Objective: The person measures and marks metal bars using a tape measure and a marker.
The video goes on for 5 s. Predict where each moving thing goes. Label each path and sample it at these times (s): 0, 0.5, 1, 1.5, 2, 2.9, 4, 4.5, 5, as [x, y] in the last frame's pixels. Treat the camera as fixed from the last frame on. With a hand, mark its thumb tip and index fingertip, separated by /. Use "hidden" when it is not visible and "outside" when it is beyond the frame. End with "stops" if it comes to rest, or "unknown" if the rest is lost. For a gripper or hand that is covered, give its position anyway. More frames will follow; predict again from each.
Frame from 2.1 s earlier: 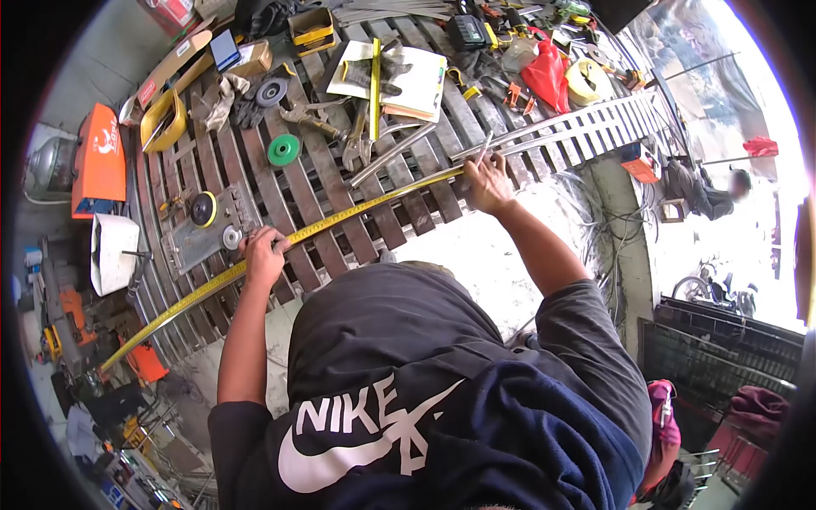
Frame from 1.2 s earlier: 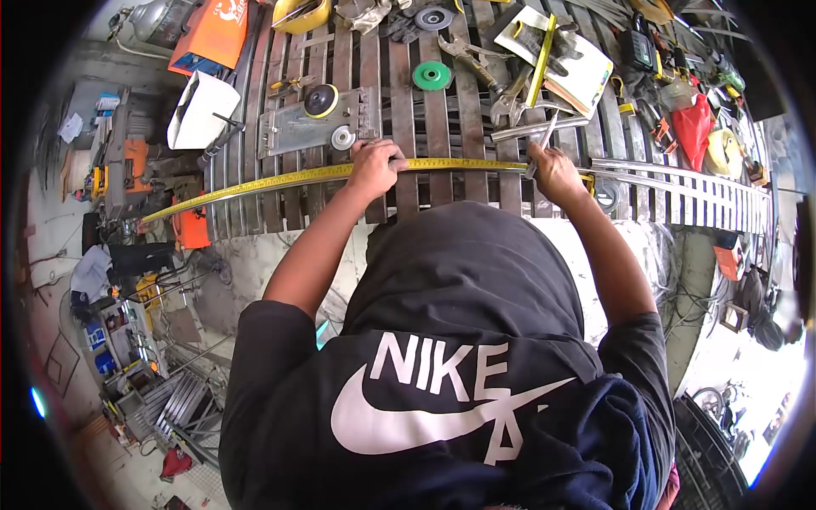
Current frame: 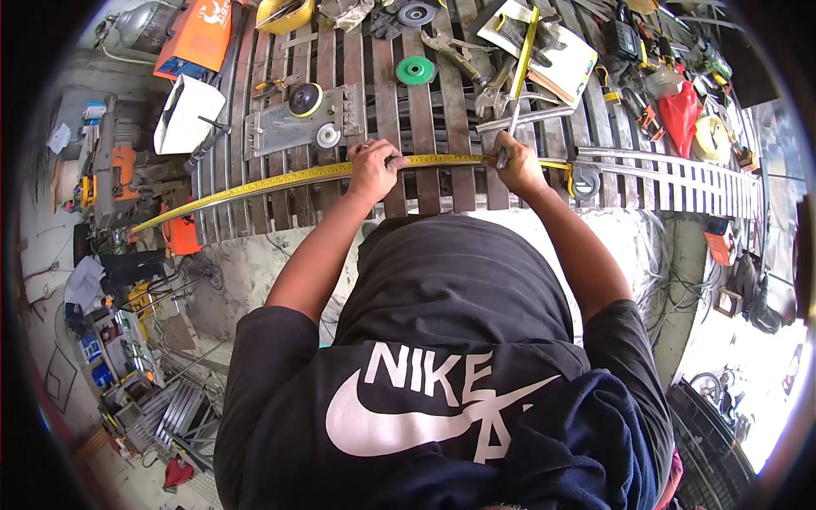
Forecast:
yellow tape measure: [351, 168] [345, 168] [334, 171] [303, 177] [321, 173] [349, 169] [365, 166] [371, 165] [360, 167]
white marker pen: [509, 135] [496, 132] [494, 129] [504, 125] [504, 125] [495, 134] [521, 178] [410, 219] [410, 219]
long steel tube: [339, 178] [338, 178] [330, 181] [302, 186] [315, 182] [341, 178] [358, 173] [363, 172] [353, 176]
left hand: [404, 160]/[396, 159] [405, 162]/[398, 161] [405, 162]/[400, 158] [358, 216]/[347, 201] [314, 219]/[292, 204] [358, 182]/[349, 171] [397, 185]/[384, 165] stops
right hand: [491, 159]/[498, 149] [480, 159]/[482, 147] [470, 157]/[478, 155] [468, 156]/[475, 157] [468, 156]/[476, 157] [475, 162]/[472, 156] [491, 177]/[495, 152] [447, 188]/[450, 177] [455, 194]/[451, 188]

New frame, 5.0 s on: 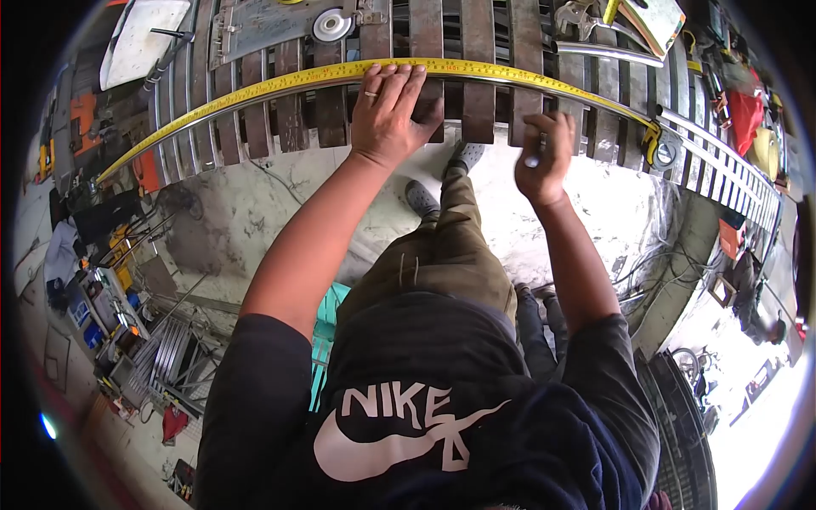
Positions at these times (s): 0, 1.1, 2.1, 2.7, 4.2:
yellow tape measure: [383, 66] [393, 71] [335, 88] [342, 86] [305, 80]
white marker pen: [438, 144] [438, 144] [416, 135] [413, 142] [486, 54]
long steel tube: [370, 79] [385, 83] [331, 94] [338, 93] [297, 93]
left hand: [437, 98]/[421, 69] [434, 103]/[425, 76] [417, 102]/[402, 96] [433, 111]/[405, 98] [430, 103]/[418, 79]
right hand: [528, 126]/[526, 117] [494, 336]/[496, 314] [412, 145]/[416, 139] [414, 149]/[419, 144] [470, 69]/[473, 58]

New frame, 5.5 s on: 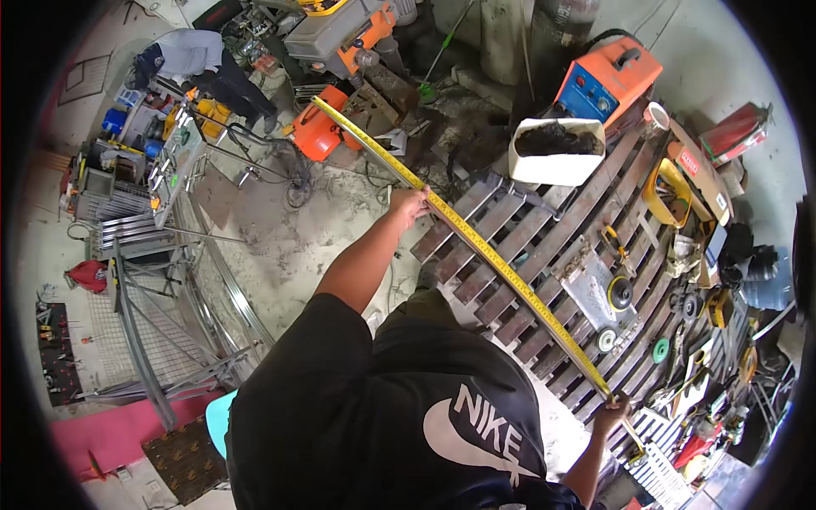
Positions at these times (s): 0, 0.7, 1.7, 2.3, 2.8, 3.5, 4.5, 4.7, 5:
yellow tape measure: [523, 291] [456, 222] [422, 195] [422, 194] [422, 194] [426, 191] [419, 191] stops
white marker pen: [612, 402] [542, 299] [542, 306] [542, 308] [544, 315] [545, 314] [539, 312] stops
long steel tube: [513, 291] [451, 226] [420, 198] [420, 198] [420, 199] [418, 195] stops
left hand: [429, 187]/[429, 192] [434, 196]/[430, 206] [313, 102]/[324, 102] [314, 100]/[326, 103] [315, 101]/[326, 104] [329, 100]/[324, 103] [318, 96]/[325, 98] [317, 98]/[321, 99] [312, 100]/[320, 102]
right hand: [612, 398]/[617, 394] [527, 301]/[541, 299] [535, 307]/[541, 307] [536, 308]/[542, 309] [531, 310]/[541, 311] [534, 311]/[544, 310] [530, 305]/[536, 308] stops

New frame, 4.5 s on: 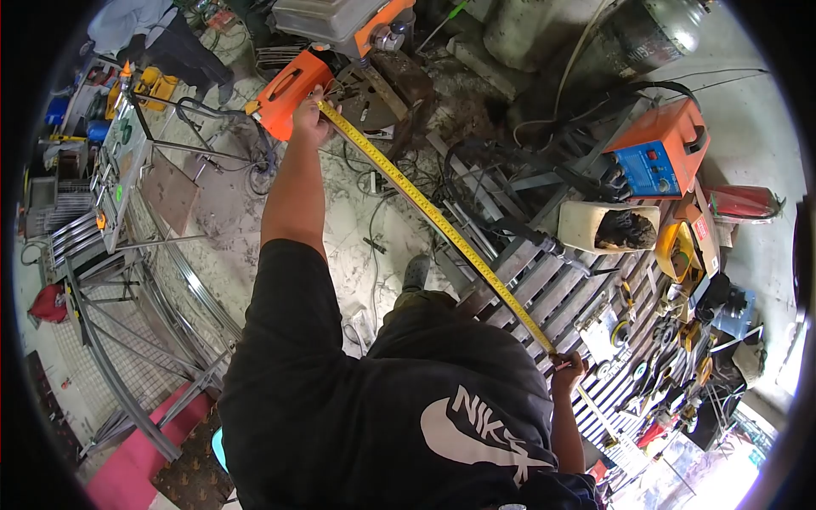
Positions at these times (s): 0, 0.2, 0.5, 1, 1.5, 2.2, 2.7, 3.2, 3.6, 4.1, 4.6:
yellow tape measure: [469, 255] [468, 255] [466, 256] [467, 254] [470, 255] [471, 255] [479, 267] [535, 332] [552, 353] [571, 377] [586, 394]
white marker pen: [564, 365] [563, 365] [562, 366] [563, 365] [563, 366] [564, 365] [562, 367] [565, 364] [567, 362] [583, 380] [606, 425]
long steel tube: [464, 259] [464, 258] [463, 260] [465, 258] [467, 259] [467, 259] [475, 271] [531, 326] [550, 348] [570, 375] [587, 392]
left hand: [314, 88]/[324, 92] [311, 91]/[318, 93] [305, 93]/[316, 98] [303, 92]/[320, 92] [297, 96]/[314, 94] [300, 95]/[314, 96] [472, 217]/[473, 208] [526, 317]/[524, 317] [547, 340]/[546, 342] [547, 348]/[551, 346] [549, 348]/[554, 346]
right hand: [555, 357]/[562, 362] [556, 357]/[561, 363] [558, 357]/[561, 362] [554, 357]/[561, 361] [553, 357]/[560, 362] [558, 357]/[562, 361] [559, 355]/[562, 363] [562, 360]/[563, 362] [555, 359]/[563, 360] [570, 387]/[578, 379] [607, 425]/[606, 423]

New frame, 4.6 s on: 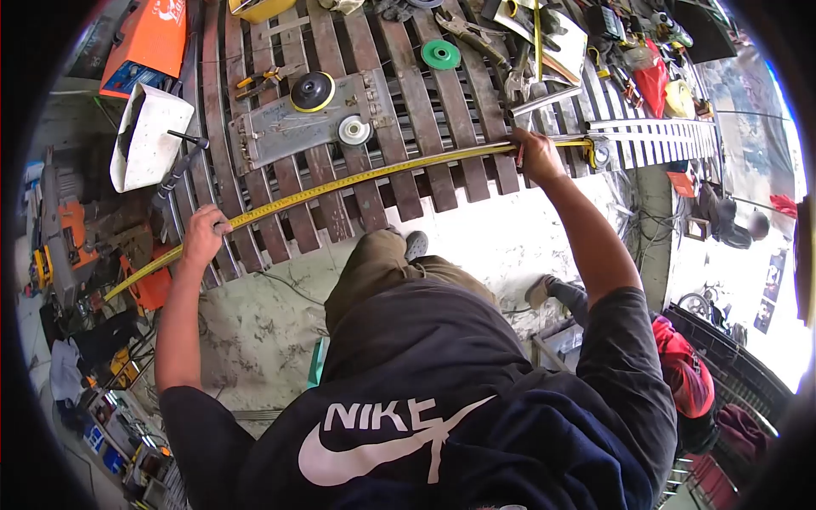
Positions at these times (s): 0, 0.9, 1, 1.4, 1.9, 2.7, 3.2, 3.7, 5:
yellow tape measure: [357, 177] [406, 164] [409, 163] [434, 158] [451, 154] [437, 155] [438, 155] [459, 150] [472, 146]
white marker pen: [522, 147] [521, 140] [521, 141] [519, 138] [576, 152] [573, 190] [550, 183] [544, 168] [543, 164]
long steel tube: [351, 176] [394, 165] [402, 166] [428, 163] [447, 161] [429, 164] [433, 163] [457, 156] [469, 152]
left hand: [228, 228]/[222, 224] [402, 167]/[395, 160] [429, 160]/[423, 153] [464, 149]/[461, 144] [466, 148]/[464, 143] [468, 149]/[461, 143] [469, 148]/[463, 144] [467, 147]/[461, 140] [487, 142]/[484, 134]
right hand: [521, 145]/[515, 144] [518, 148]/[516, 140] [518, 148]/[515, 140] [518, 148]/[512, 134] [557, 146]/[560, 144] [556, 180]/[550, 164] [533, 175]/[535, 163] [524, 156]/[534, 154] [523, 151]/[540, 153]

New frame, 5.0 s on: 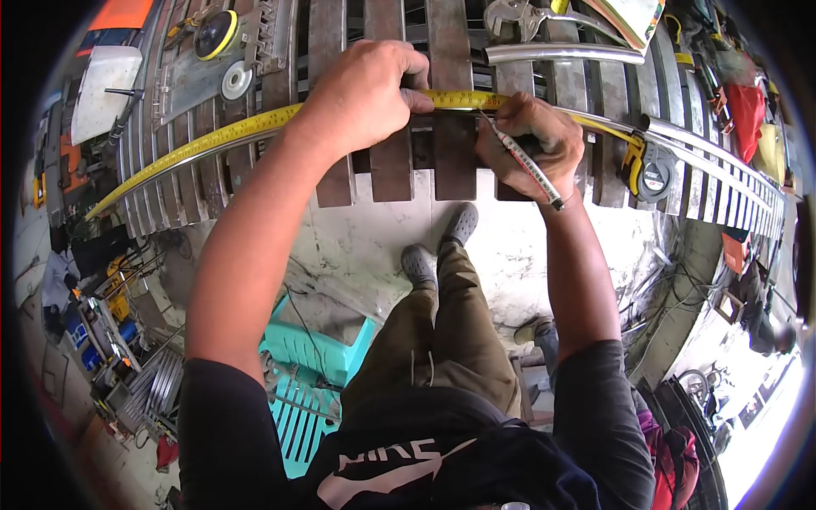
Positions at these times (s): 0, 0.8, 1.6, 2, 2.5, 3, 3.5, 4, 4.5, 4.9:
yellow tape measure: [370, 102] [381, 105] [379, 105] [380, 105] [379, 105] [379, 105] [362, 106] [287, 118] [251, 131] [159, 159]
white marker pen: [523, 159] [521, 164] [520, 164] [521, 163] [518, 163] [523, 168] [532, 180] [653, 194] [705, 174] [618, 140]
long steel tube: [361, 113] [372, 117] [370, 116] [371, 117] [370, 117] [370, 117] [350, 119] [279, 134] [249, 144] [171, 164]
left hand: [417, 98]/[409, 83] [414, 96]/[409, 85] [414, 96]/[408, 86] [414, 95]/[408, 86] [415, 95]/[408, 86] [415, 95]/[409, 85] [411, 98]/[410, 87] [422, 102]/[408, 91] [262, 125]/[249, 128] [148, 168]/[143, 166]
right hand: [486, 124]/[516, 133] [484, 128]/[511, 136] [482, 128]/[508, 136] [483, 128]/[511, 135] [483, 127]/[511, 136] [483, 132]/[512, 139] [499, 131]/[525, 136] [620, 196]/[660, 178] [678, 183]/[703, 146] [583, 168]/[615, 111]

